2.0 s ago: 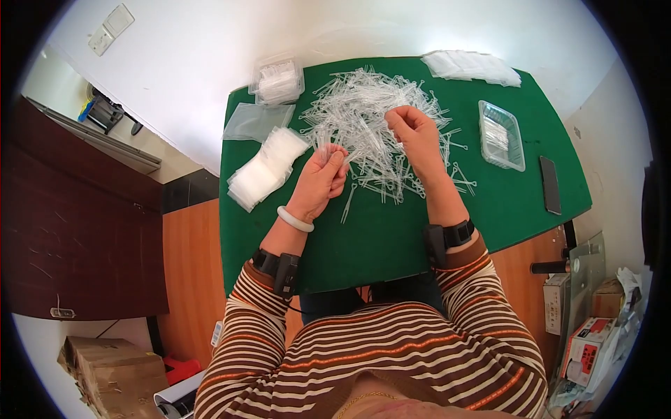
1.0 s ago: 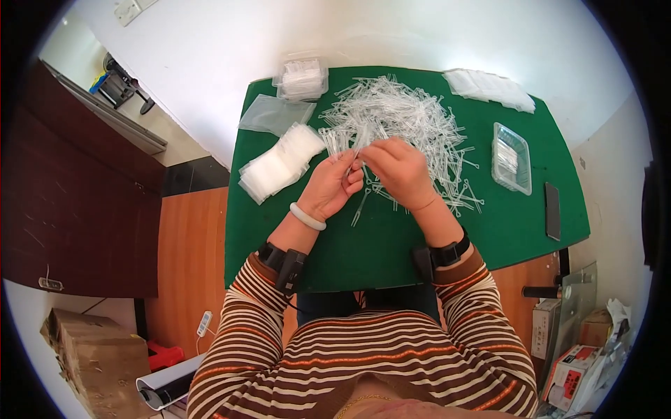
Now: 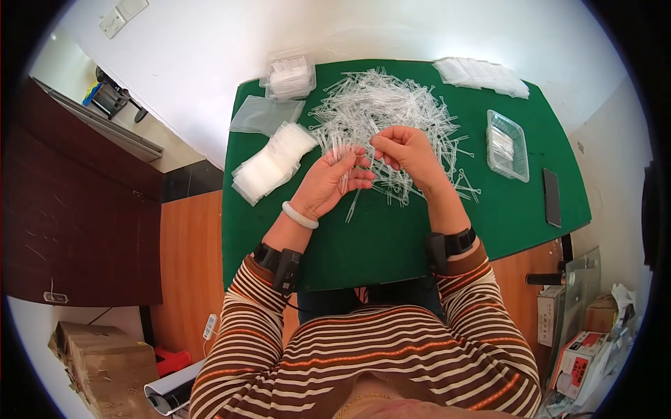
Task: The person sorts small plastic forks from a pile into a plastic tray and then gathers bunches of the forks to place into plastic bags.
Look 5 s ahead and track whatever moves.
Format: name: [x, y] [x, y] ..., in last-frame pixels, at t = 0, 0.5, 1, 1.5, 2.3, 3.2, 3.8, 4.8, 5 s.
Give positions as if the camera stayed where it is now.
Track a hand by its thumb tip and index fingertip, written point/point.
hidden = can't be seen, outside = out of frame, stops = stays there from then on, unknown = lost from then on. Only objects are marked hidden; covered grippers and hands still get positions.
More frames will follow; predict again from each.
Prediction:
bunch of clear plastic forks: [341, 155] [358, 162] [359, 169] [358, 160] [336, 157] [328, 179] [330, 159] [490, 133] [510, 132]
left hand: [354, 149]/[366, 150] [364, 169]/[375, 174] [364, 171]/[381, 175] [359, 168]/[375, 165] [355, 157]/[353, 166] [347, 178]/[341, 166] [345, 177]/[333, 155] [362, 189]/[350, 159] [354, 185]/[342, 158]
right hand: [374, 142]/[374, 143] [365, 154]/[362, 153] [363, 150]/[357, 155] [397, 114]/[368, 131] [350, 177]/[342, 138] [339, 194]/[328, 176] [322, 176]/[333, 172] [488, 99]/[497, 110] [506, 134]/[519, 141]

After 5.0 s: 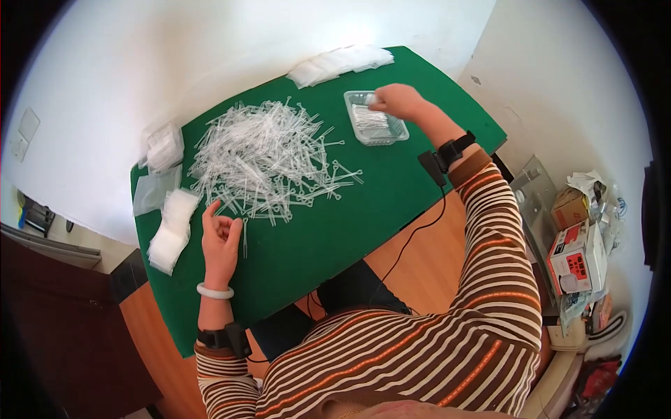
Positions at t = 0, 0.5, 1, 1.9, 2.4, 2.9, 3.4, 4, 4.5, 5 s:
bunch of clear plastic forks: [371, 102] [362, 113] [360, 112] hidden hidden hidden hidden hidden hidden hidden
left hand: [237, 223]/[219, 203] [237, 220]/[222, 203] [238, 220]/[227, 206] [219, 220]/[217, 214] [240, 225]/[242, 217] [221, 218]/[226, 210] [219, 210]/[223, 208] [220, 205]/[222, 202] [210, 206]/[213, 207] [220, 198]/[217, 199]
right hand: [368, 106]/[385, 105] [375, 117]/[364, 100] [367, 132]/[356, 104] [370, 136]/[374, 130] [325, 176]/[336, 168] [241, 193]/[250, 165] [250, 182]/[262, 163] [263, 136]/[273, 125] [229, 176]/[240, 180] [217, 205]/[211, 199]

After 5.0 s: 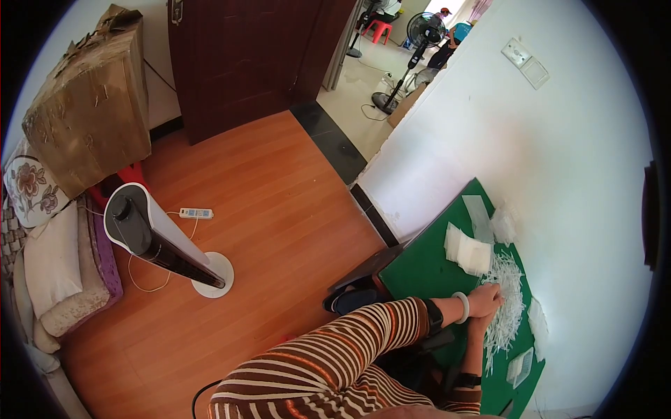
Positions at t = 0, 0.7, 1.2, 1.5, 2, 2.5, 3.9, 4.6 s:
bunch of clear plastic forks: hidden [484, 294] [478, 287] [478, 264] [483, 301] [484, 313] [499, 301] [495, 303]
left hand: [501, 302]/[494, 295] [491, 300]/[483, 299] [494, 273]/[488, 282] [488, 253]/[479, 263] [493, 308]/[494, 301] [482, 319]/[498, 291] [498, 310]/[498, 313] [495, 312]/[495, 315]
right hand: [487, 294]/[488, 286] [475, 305]/[477, 301] [471, 317]/[475, 314] [485, 294]/[488, 295] [499, 303]/[501, 305] [486, 308]/[486, 308] [503, 309]/[502, 304] [504, 310]/[502, 307]

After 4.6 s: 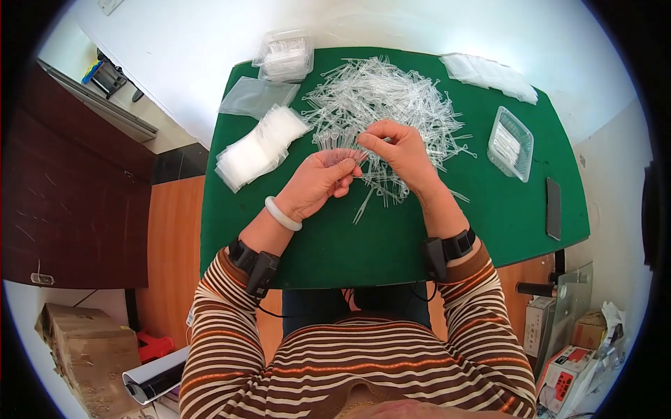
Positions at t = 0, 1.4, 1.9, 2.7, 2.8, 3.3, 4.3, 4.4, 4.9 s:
bunch of clear plastic forks: [340, 150] [322, 139] [317, 140] [333, 144] [331, 143] [328, 142] [320, 135] stops
left hand: [352, 161]/[364, 158] [340, 145]/[347, 154] [331, 135]/[345, 140] [347, 152]/[358, 153] [347, 152]/[358, 154] [346, 151]/[357, 153] [333, 140]/[344, 146] [333, 139]/[344, 146] [335, 139]/[350, 141]
right hand: [364, 140]/[362, 137] [385, 119]/[384, 114] [350, 163]/[341, 148] [367, 134]/[360, 131] [372, 131]/[367, 128] [389, 118]/[390, 119] [381, 127]/[382, 128] [373, 136]/[374, 135] [346, 157]/[348, 158]

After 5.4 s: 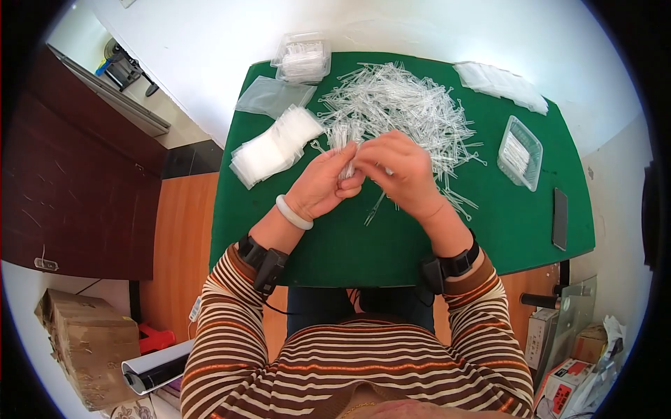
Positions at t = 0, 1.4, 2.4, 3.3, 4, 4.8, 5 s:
bunch of clear plastic forks: [347, 150] [377, 171] [350, 154] [350, 143] [348, 141] [353, 148] [352, 148]
left hand: [352, 145]/[362, 157] [369, 166]/[387, 177] [352, 143]/[362, 153] [360, 151]/[362, 144] [357, 148]/[360, 146] [364, 156]/[366, 157] [363, 157]/[364, 156]
right hand: [365, 157]/[367, 154] [385, 139]/[382, 138] [373, 151]/[373, 140] [383, 141]/[376, 130] [388, 136]/[381, 124] [382, 140]/[376, 133] [383, 139]/[376, 125]

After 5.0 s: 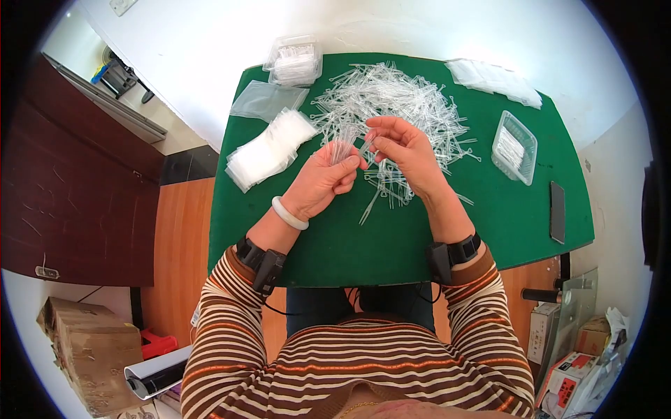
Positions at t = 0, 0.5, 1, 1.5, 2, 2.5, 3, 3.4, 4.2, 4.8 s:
bunch of clear plastic forks: [344, 149] [352, 152] [352, 151] [346, 164] [347, 168] [349, 165] [349, 164] [349, 165] [341, 169] [331, 163]
left hand: [355, 157]/[356, 156] [360, 161]/[361, 158] [357, 157]/[364, 158] [369, 172]/[372, 164] [374, 173]/[374, 168] [370, 171]/[368, 170] [370, 170]/[369, 159] [371, 170]/[371, 167] [352, 151]/[364, 151] [351, 152]/[350, 160]
right hand: [374, 138]/[367, 125] [369, 145]/[365, 135] [370, 143]/[368, 133] [359, 168]/[347, 155] [374, 150]/[358, 136] [359, 161]/[354, 142] [355, 170]/[355, 152] [367, 152]/[357, 131] [374, 139]/[366, 133] [373, 142]/[367, 138]

